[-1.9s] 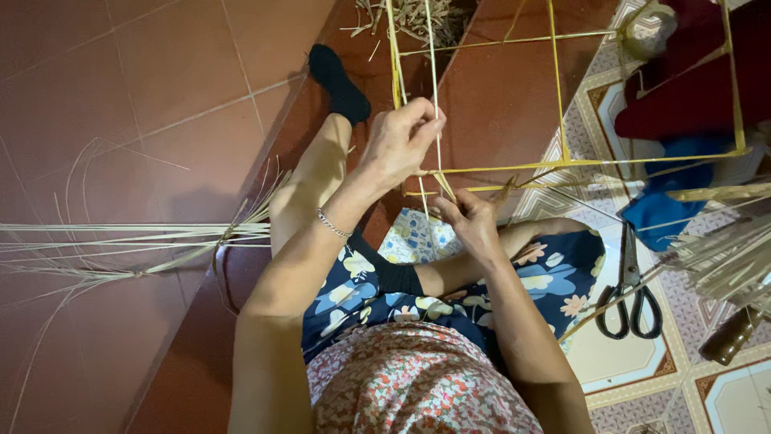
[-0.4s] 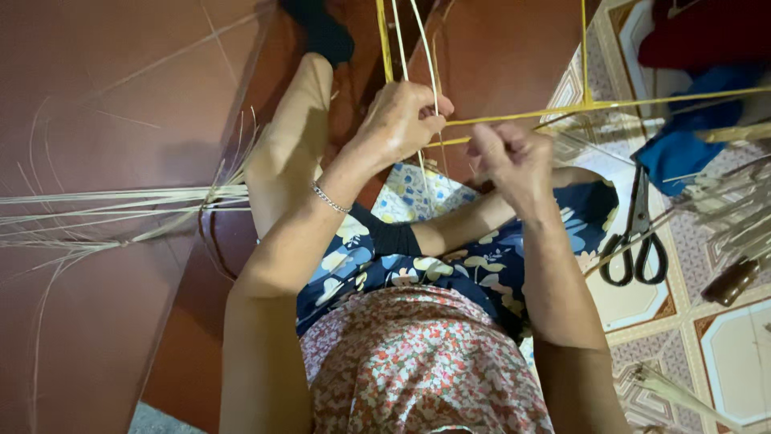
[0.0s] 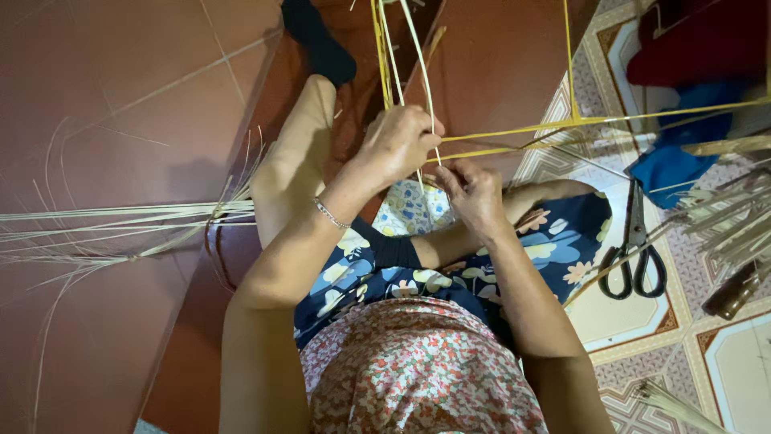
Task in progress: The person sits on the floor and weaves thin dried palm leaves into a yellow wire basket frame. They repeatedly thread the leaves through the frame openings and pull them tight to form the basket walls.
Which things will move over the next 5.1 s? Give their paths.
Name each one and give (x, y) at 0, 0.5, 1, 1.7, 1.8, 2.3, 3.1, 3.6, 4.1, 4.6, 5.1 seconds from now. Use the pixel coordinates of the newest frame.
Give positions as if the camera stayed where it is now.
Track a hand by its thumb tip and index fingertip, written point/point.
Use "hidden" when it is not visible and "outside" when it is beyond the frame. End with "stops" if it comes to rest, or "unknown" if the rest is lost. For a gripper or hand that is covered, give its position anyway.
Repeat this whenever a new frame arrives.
yellow wire basket frame: (566, 54) (562, 35) (554, 12) (560, 8) (554, 11) (558, 12) (562, 14) (552, 40) (580, 44) (584, 32) (571, 39)
tan dried leaf binding strip: (432, 51) (430, 168) (452, 160) (460, 137) (457, 143) (465, 141) (465, 158) (459, 172) (482, 187) (488, 173) (481, 162)
thin pale palm strip: (423, 66) (412, 56) (369, 33) (460, 17) (484, 18) (424, 29) (428, 28) outside outside outside outside
thin pale palm strip: hidden hidden hidden hidden hidden hidden hidden hidden (716, 212) outside (680, 166)
left hand: (437, 136)/(438, 134) (436, 139)/(437, 128) (438, 131)/(447, 115) (440, 146)/(442, 139) (444, 142)/(446, 135) (444, 150)/(442, 121) (438, 154)/(438, 115) (434, 158)/(456, 137) (440, 149)/(459, 141) (449, 145)/(458, 139) (441, 149)/(456, 139)
right hand: (439, 170)/(443, 170) (429, 172)/(434, 160) (447, 175)/(452, 163) (480, 108)/(492, 92) (476, 116)/(494, 118) (489, 140)/(499, 140) (466, 167)/(472, 159) (516, 190)/(516, 181) (661, 207)/(647, 198) (678, 228)/(671, 208) (507, 234)/(501, 234)

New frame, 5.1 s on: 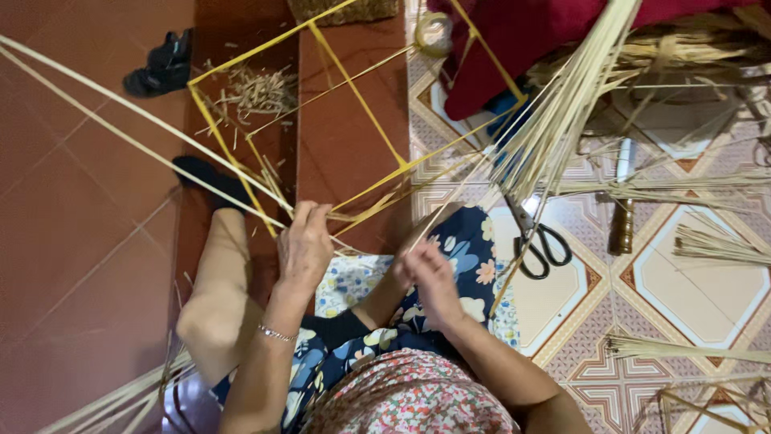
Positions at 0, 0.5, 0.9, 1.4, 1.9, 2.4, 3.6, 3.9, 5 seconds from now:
yellow wire basket frame: (357, 108) (343, 109) (343, 109) (343, 109) (343, 109) (346, 97) (369, 116) (364, 106) (355, 107)
tan dried leaf binding strip: (367, 210) (366, 201) (366, 201) (366, 201) (335, 215) (331, 215) (331, 134) (344, 223) (326, 218)
thin pale palm strip: (163, 129) (144, 194) stops
thin pale palm strip: (494, 151) (450, 193) (413, 222) outside (27, 203) (254, 139) (267, 156) (304, 136) (223, 161)
left hand: (321, 217)/(329, 204) (391, 253)/(399, 243) (308, 325)/(309, 323) outside/(97, 418) (214, 192)/(212, 185) (314, 199)/(309, 195) (324, 200)/(325, 194) (327, 208)/(324, 212) (320, 202)/(329, 203)
right hand: (409, 257)/(405, 259) (347, 339)/(344, 335) (399, 236)/(393, 230) (354, 225)/(353, 200) (345, 222)/(349, 216) (352, 221)/(352, 214) (341, 227)/(345, 218) (345, 228)/(353, 225) (328, 235)/(332, 232)

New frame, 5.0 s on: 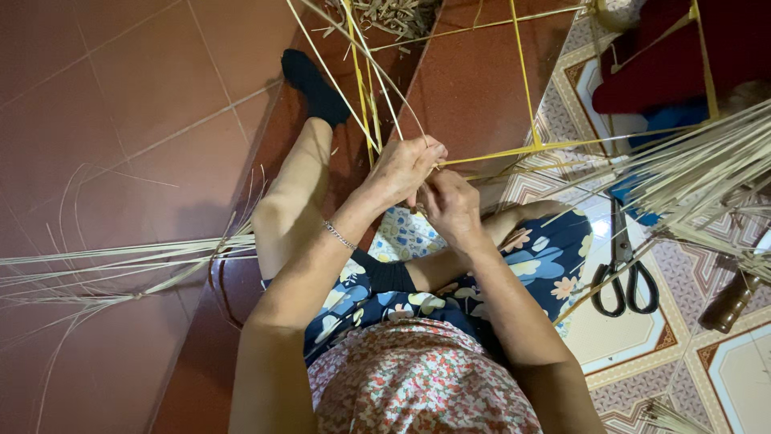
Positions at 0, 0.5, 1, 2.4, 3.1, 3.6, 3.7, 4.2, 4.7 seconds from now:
tan dried leaf binding strip: (436, 169) (432, 178) (444, 185) (455, 162) (455, 173) (469, 170) (466, 171) (453, 173) (455, 176)
thin pale palm strip: (379, 70) (382, 73) (410, 70) (428, 61) (471, 71) (400, 81) stops
thin pale palm strip: hidden hidden hidden hidden hidden hidden hidden (768, 120) (623, 138)
left hand: (439, 149)/(443, 154) (435, 148)/(441, 151) (439, 158)/(444, 156) (440, 166)/(445, 140) (447, 165)/(450, 163) (467, 182)/(465, 169) (522, 195)/(524, 181) (664, 160)/(651, 168) (408, 221)/(412, 219)
right hand: (426, 186)/(432, 184) (434, 195)/(436, 192) (444, 200)/(450, 196) (474, 162)/(479, 160) (463, 183)/(466, 178) (456, 181)/(466, 174) (453, 183)/(464, 174) (454, 186)/(459, 174) (458, 179)/(462, 178)

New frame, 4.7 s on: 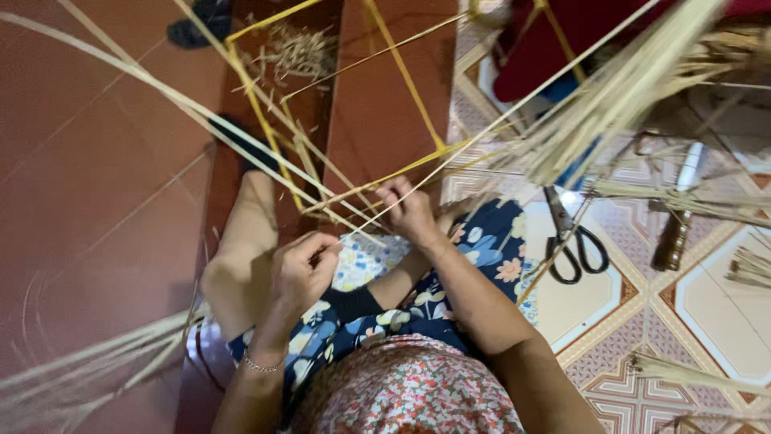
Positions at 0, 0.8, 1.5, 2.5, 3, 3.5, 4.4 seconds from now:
yellow wire basket frame: (404, 82) (404, 82) (404, 82) (401, 66) (401, 70) (412, 84) (402, 70)
tan dried leaf binding strip: (379, 188) (376, 185) (370, 186) (376, 189) (378, 148) (375, 97) (372, 190)
thin pale palm strip: (500, 121) (473, 133) (152, 229) (321, 93) (313, 99) (330, 109) (289, 95)
left hand: (333, 246)/(337, 242) (369, 242)/(368, 239) (276, 187)/(272, 180) (358, 165)/(357, 161) (362, 169)/(358, 164) (366, 166)/(368, 160) (367, 169)/(370, 161)
right hand: (383, 190)/(387, 188) (381, 189)/(385, 187) (377, 196)/(383, 191) (386, 203)/(394, 205) (402, 141)/(391, 158) (379, 190)/(381, 182) (371, 199)/(377, 194)

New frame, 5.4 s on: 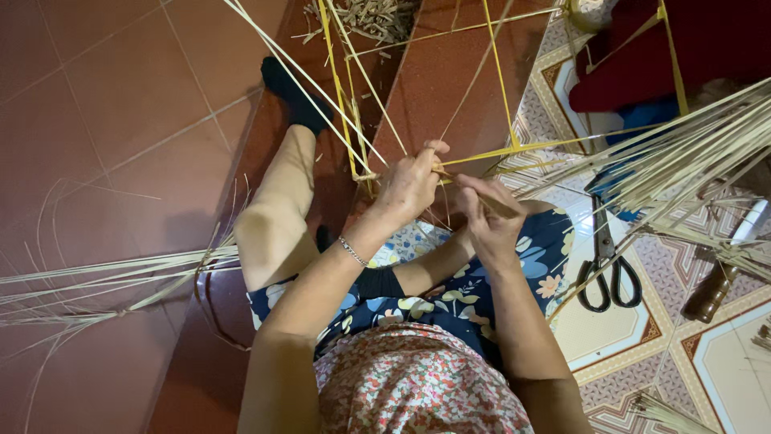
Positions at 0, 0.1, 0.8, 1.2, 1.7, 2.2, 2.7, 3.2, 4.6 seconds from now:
tan dried leaf binding strip: (470, 190) (470, 195) (453, 153) (456, 166) (453, 164) (462, 159) (462, 172) (448, 175) (446, 175)
thin pale palm strip: (476, 75) (472, 73) (457, 62) (434, 68) (408, 75) (633, 76) (404, 77) (359, 70) (359, 70)
left hand: (433, 170)/(444, 147) (430, 169)/(441, 153) (439, 174)/(444, 153) (439, 171)/(449, 172) (433, 171)/(441, 147) (444, 165)/(449, 156) (434, 184)/(425, 143) (546, 203)/(547, 197) (461, 255)/(463, 248)
right hand: (462, 193)/(464, 178) (456, 197)/(459, 185) (461, 126)/(477, 132) (477, 168)/(481, 161) (469, 163)/(471, 160) (478, 156)/(485, 152) (457, 173)/(464, 173) (453, 178)/(458, 178) (453, 181)/(459, 180)

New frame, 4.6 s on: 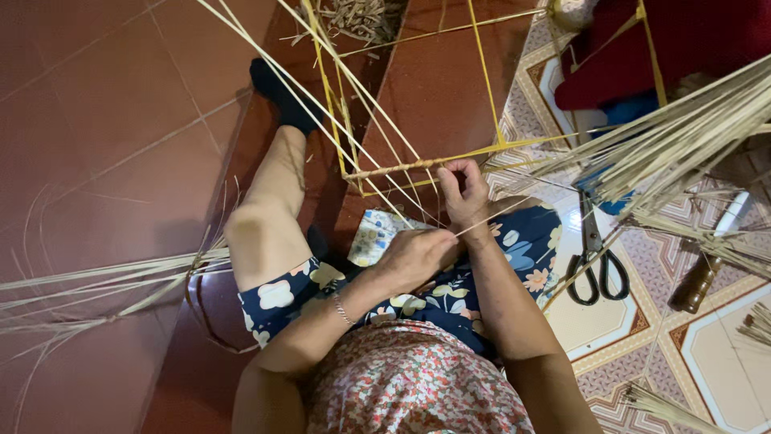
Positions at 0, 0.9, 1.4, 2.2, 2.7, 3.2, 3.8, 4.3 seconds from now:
yellow wire basket frame: (479, 66) (479, 66) (480, 53) (476, 52) (476, 39) (469, 46) stops
tan dried leaf binding strip: (436, 165) (444, 163) (443, 162) (453, 121) (458, 125) (455, 127) (452, 123) (442, 155)
thin pale palm strip: (566, 181) (217, 46) (416, 52) (382, 51) (422, 31) (418, 43) (398, 51) (445, 64)
left hand: (451, 242)/(454, 236) (379, 107)/(387, 95) (433, 131)/(438, 130) (432, 151)/(433, 141) (439, 150)/(433, 138) (439, 149)/(433, 147) (439, 151)/(435, 146) (432, 155)/(442, 142)
right hand: (442, 171)/(448, 170) (447, 174)/(451, 170) (449, 175)/(451, 169) (499, 147)/(459, 153) (443, 173)/(446, 168) (444, 175)/(445, 167) (449, 154)/(444, 159) (448, 153)/(444, 160)

